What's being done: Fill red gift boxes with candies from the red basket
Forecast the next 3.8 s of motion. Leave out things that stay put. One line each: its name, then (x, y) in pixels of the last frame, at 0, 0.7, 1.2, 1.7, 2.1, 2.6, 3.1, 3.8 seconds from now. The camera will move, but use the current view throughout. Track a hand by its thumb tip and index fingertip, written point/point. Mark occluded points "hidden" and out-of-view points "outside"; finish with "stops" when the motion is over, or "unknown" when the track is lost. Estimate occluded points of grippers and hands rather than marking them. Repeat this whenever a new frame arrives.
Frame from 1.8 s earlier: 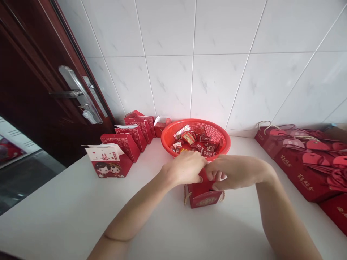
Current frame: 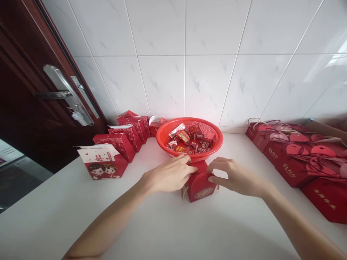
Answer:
small red gift box with rope handles: (201, 183) (204, 183) (206, 185) (204, 183) (205, 184) (207, 186) (218, 182) (219, 183)
left hand: (190, 173)/(193, 181) (200, 178)/(202, 176) (202, 179)/(207, 172) (188, 180)/(199, 171) (184, 175)/(194, 161) (203, 176)/(212, 149) (217, 180)/(213, 148) (215, 179)/(215, 169)
right hand: (209, 176)/(210, 180) (213, 172)/(212, 177) (214, 176)/(216, 177) (211, 183)/(209, 181) (213, 182)/(210, 183) (209, 169)/(208, 172) (214, 160)/(221, 167) (218, 163)/(226, 165)

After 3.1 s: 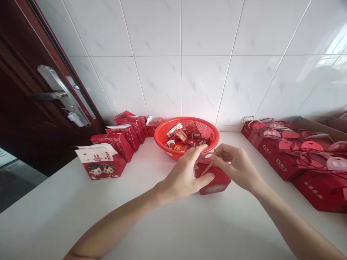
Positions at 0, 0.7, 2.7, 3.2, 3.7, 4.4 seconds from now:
small red gift box with rope handles: (214, 177) (216, 179) outside hidden hidden hidden
left hand: (213, 175)/(210, 145) (212, 175)/(212, 166) (221, 216)/(229, 222) (221, 217)/(228, 225) (223, 222)/(230, 228) (104, 164)/(116, 152)
right hand: (210, 156)/(216, 162) (214, 160)/(222, 161) outside unknown

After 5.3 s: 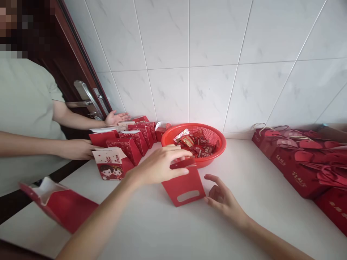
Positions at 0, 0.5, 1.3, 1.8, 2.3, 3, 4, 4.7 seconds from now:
red gift box with oval window: (184, 183) (197, 181) (194, 186) stops
left hand: (188, 170)/(191, 157) (196, 158)/(201, 153) (190, 158)/(200, 154) (185, 158)/(188, 156) (185, 162)/(186, 158) (190, 160)/(193, 161) unknown
right hand: (204, 196)/(204, 179) (205, 193)/(204, 178) (223, 161)/(217, 159) (203, 159)/(197, 153) (201, 153)/(195, 152) (200, 137)/(198, 135) (197, 133)/(196, 135) (198, 130)/(198, 130)

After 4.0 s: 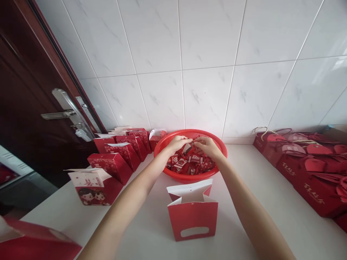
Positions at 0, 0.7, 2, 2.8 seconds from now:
right hand: (194, 142)/(193, 144) (196, 140)/(196, 140) (206, 136)/(207, 135) (202, 140)/(203, 135)

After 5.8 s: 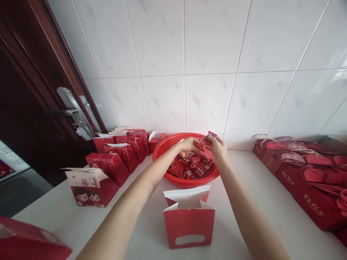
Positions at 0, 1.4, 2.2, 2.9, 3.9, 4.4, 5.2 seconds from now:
bunch of red wrapped candies: (209, 140) (201, 139) (209, 141) (210, 142) (209, 142) (198, 135) (191, 141)
left hand: (206, 149)/(203, 147) (200, 145)/(204, 134) (199, 146)/(201, 145) (198, 168)/(202, 168) (194, 148)/(196, 141) (195, 136)/(193, 126) (188, 142)/(187, 136)
right hand: (208, 135)/(208, 137) (203, 138)/(205, 139) (209, 137)/(211, 138) (212, 139)/(214, 139) (210, 139)/(211, 139) (201, 139)/(203, 137) (187, 145)/(190, 137)

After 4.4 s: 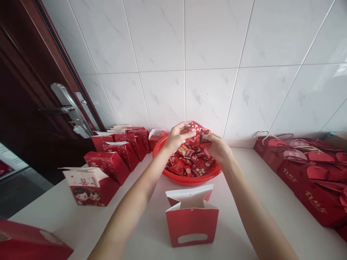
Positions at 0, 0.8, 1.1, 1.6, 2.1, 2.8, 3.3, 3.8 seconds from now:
red gift box with oval window: (192, 220) (192, 220) (192, 220) (194, 220) (200, 214) (204, 214) (193, 201) (193, 204)
bunch of red wrapped candies: (200, 132) (193, 139) (197, 140) (218, 152) (210, 172) (216, 175) (205, 174) (193, 179)
left hand: (196, 133)/(194, 123) (190, 140)/(189, 134) (189, 142)/(187, 130) (177, 209)/(177, 216) (187, 196)/(178, 199) (190, 221)/(196, 194) (178, 206)/(195, 189) (179, 203)/(185, 189)
right hand: (203, 137)/(205, 134) (189, 143)/(192, 135) (193, 144)/(194, 136) (213, 165)/(212, 150) (212, 189)/(203, 170) (203, 196)/(197, 185) (205, 169)/(202, 170) (191, 174)/(185, 177)

